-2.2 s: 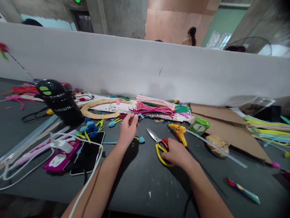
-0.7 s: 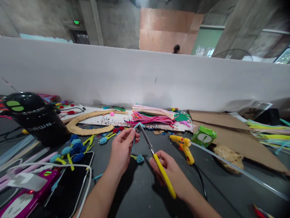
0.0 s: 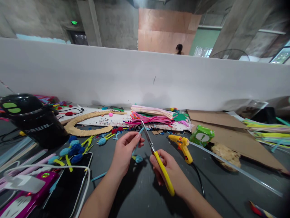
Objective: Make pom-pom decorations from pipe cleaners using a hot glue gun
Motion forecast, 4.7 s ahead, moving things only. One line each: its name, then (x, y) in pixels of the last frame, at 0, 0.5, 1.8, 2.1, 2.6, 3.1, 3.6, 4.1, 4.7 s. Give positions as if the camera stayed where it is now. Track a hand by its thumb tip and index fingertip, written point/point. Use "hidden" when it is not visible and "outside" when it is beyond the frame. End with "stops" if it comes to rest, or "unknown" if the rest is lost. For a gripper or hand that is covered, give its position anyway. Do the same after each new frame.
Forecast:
scissors with red and yellow handles: (155, 154) (153, 159) (154, 160) (155, 161) (157, 161) (159, 162) (158, 163) (165, 148) (167, 148)
light blue pipe cleaner: (140, 133) (138, 136) (133, 136) (132, 138) (133, 140) (133, 140) (133, 140) (134, 135) (137, 145)
left hand: (142, 136)/(141, 135) (137, 134)/(141, 131) (135, 137)/(138, 139) (135, 139)/(135, 142) (135, 142)/(135, 144) (136, 142)/(135, 145) (136, 143)/(136, 145) (135, 138)/(136, 139) (141, 147)/(141, 149)
right hand: (150, 156)/(154, 163) (149, 162)/(151, 168) (150, 164)/(154, 172) (152, 166)/(156, 175) (155, 167)/(160, 180) (156, 166)/(162, 181) (154, 170)/(164, 184) (163, 155)/(165, 163) (163, 151)/(166, 158)

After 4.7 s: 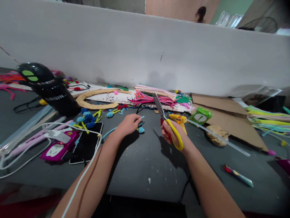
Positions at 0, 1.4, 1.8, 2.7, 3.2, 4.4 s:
scissors with red and yellow handles: (166, 121) (173, 117) stops
light blue pipe cleaner: (140, 119) (156, 125) (155, 122) (151, 129) (154, 126) (154, 124)
left hand: (143, 120)/(143, 122) (159, 126)/(157, 127) (157, 123)/(155, 123) (159, 123)/(159, 123) (159, 126)/(161, 124) (157, 127)/(158, 127)
right hand: (162, 122)/(164, 128) (161, 123)/(163, 124) (160, 123)/(162, 124) (159, 123)/(166, 123) stops

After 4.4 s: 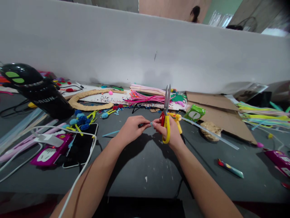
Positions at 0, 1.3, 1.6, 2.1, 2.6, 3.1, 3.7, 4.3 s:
scissors with red and yellow handles: (165, 115) (170, 115) (170, 115) (172, 115) (171, 116) (168, 115) (169, 116) (158, 121)
light blue pipe cleaner: (149, 124) (151, 124) (151, 124) (151, 124) (151, 125) (151, 125) (152, 123) (136, 110)
left hand: (152, 126)/(153, 126) (155, 126)/(153, 127) (154, 126)/(153, 128) (153, 125)/(151, 127) (155, 128)/(152, 126) (154, 126)/(153, 129) (154, 125)/(154, 128) (138, 111)/(137, 115)
right hand: (153, 124)/(161, 121) (155, 123)/(159, 121) (154, 124)/(160, 121) (156, 122)/(159, 120) (155, 121)/(161, 120) (154, 124)/(158, 123) (154, 121)/(161, 121) (158, 120)/(155, 130)

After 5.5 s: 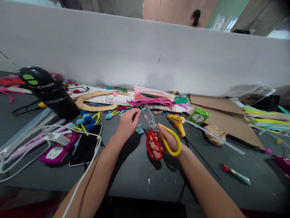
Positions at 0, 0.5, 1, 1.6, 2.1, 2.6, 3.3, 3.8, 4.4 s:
scissors with red and yellow handles: (155, 129) (154, 128) (153, 129) (152, 129) (151, 131) (156, 127) (161, 123) (171, 119) (170, 118)
light blue pipe cleaner: (142, 110) (144, 111) (143, 112) (141, 111) (142, 112) (140, 111) (136, 116) (153, 124) (154, 125)
left hand: (140, 113)/(142, 115) (143, 114)/(144, 115) (144, 111)/(143, 120) (143, 111)/(141, 118) (144, 112)/(142, 119) (142, 111)/(142, 116) (136, 119)/(138, 119) (151, 125)/(152, 126) (154, 125)/(153, 128)
right hand: (157, 124)/(152, 141) (155, 124)/(149, 139) (153, 126)/(148, 140) (151, 129)/(148, 141) (148, 131)/(146, 145) (151, 127)/(153, 140) (159, 123)/(157, 134) (161, 120)/(159, 127) (156, 125)/(157, 129)

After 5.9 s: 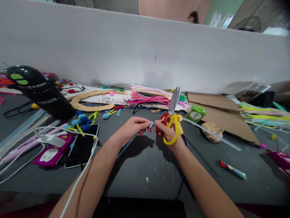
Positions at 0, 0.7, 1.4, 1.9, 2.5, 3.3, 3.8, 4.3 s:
scissors with red and yellow handles: (171, 116) (172, 116) (172, 116) (157, 126) (156, 131) stops
light blue pipe cleaner: (141, 131) (143, 133) (144, 136) (137, 114) (151, 124) stops
left hand: (153, 123)/(153, 128) (155, 124)/(155, 131) (155, 124)/(155, 132) (139, 113)/(140, 111) (152, 125)/(152, 127) (154, 126)/(155, 130) stops
right hand: (156, 121)/(158, 125) (155, 123)/(154, 122) (156, 122)/(158, 124) (159, 132)/(162, 129) (155, 129)/(151, 123) (156, 127)/(154, 126) stops

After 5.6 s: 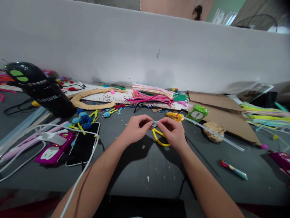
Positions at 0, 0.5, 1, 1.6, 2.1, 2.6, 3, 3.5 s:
light blue pipe cleaner: (154, 122) (154, 121) (149, 123) (153, 128) (150, 127) (153, 124) (155, 124) (156, 123)
left hand: (155, 123)/(155, 125) (156, 122)/(156, 121) (156, 118)/(157, 119) (158, 126)/(156, 129) (154, 124)/(154, 127) (156, 122)/(155, 129) (157, 125)/(154, 131) (157, 126)/(158, 126)
right hand: (158, 124)/(158, 125) (155, 127)/(155, 130) (156, 125)/(154, 126) (154, 131)/(160, 133) (154, 128)/(151, 122) (156, 126)/(155, 125) (157, 124)/(157, 127) (159, 122)/(160, 126)

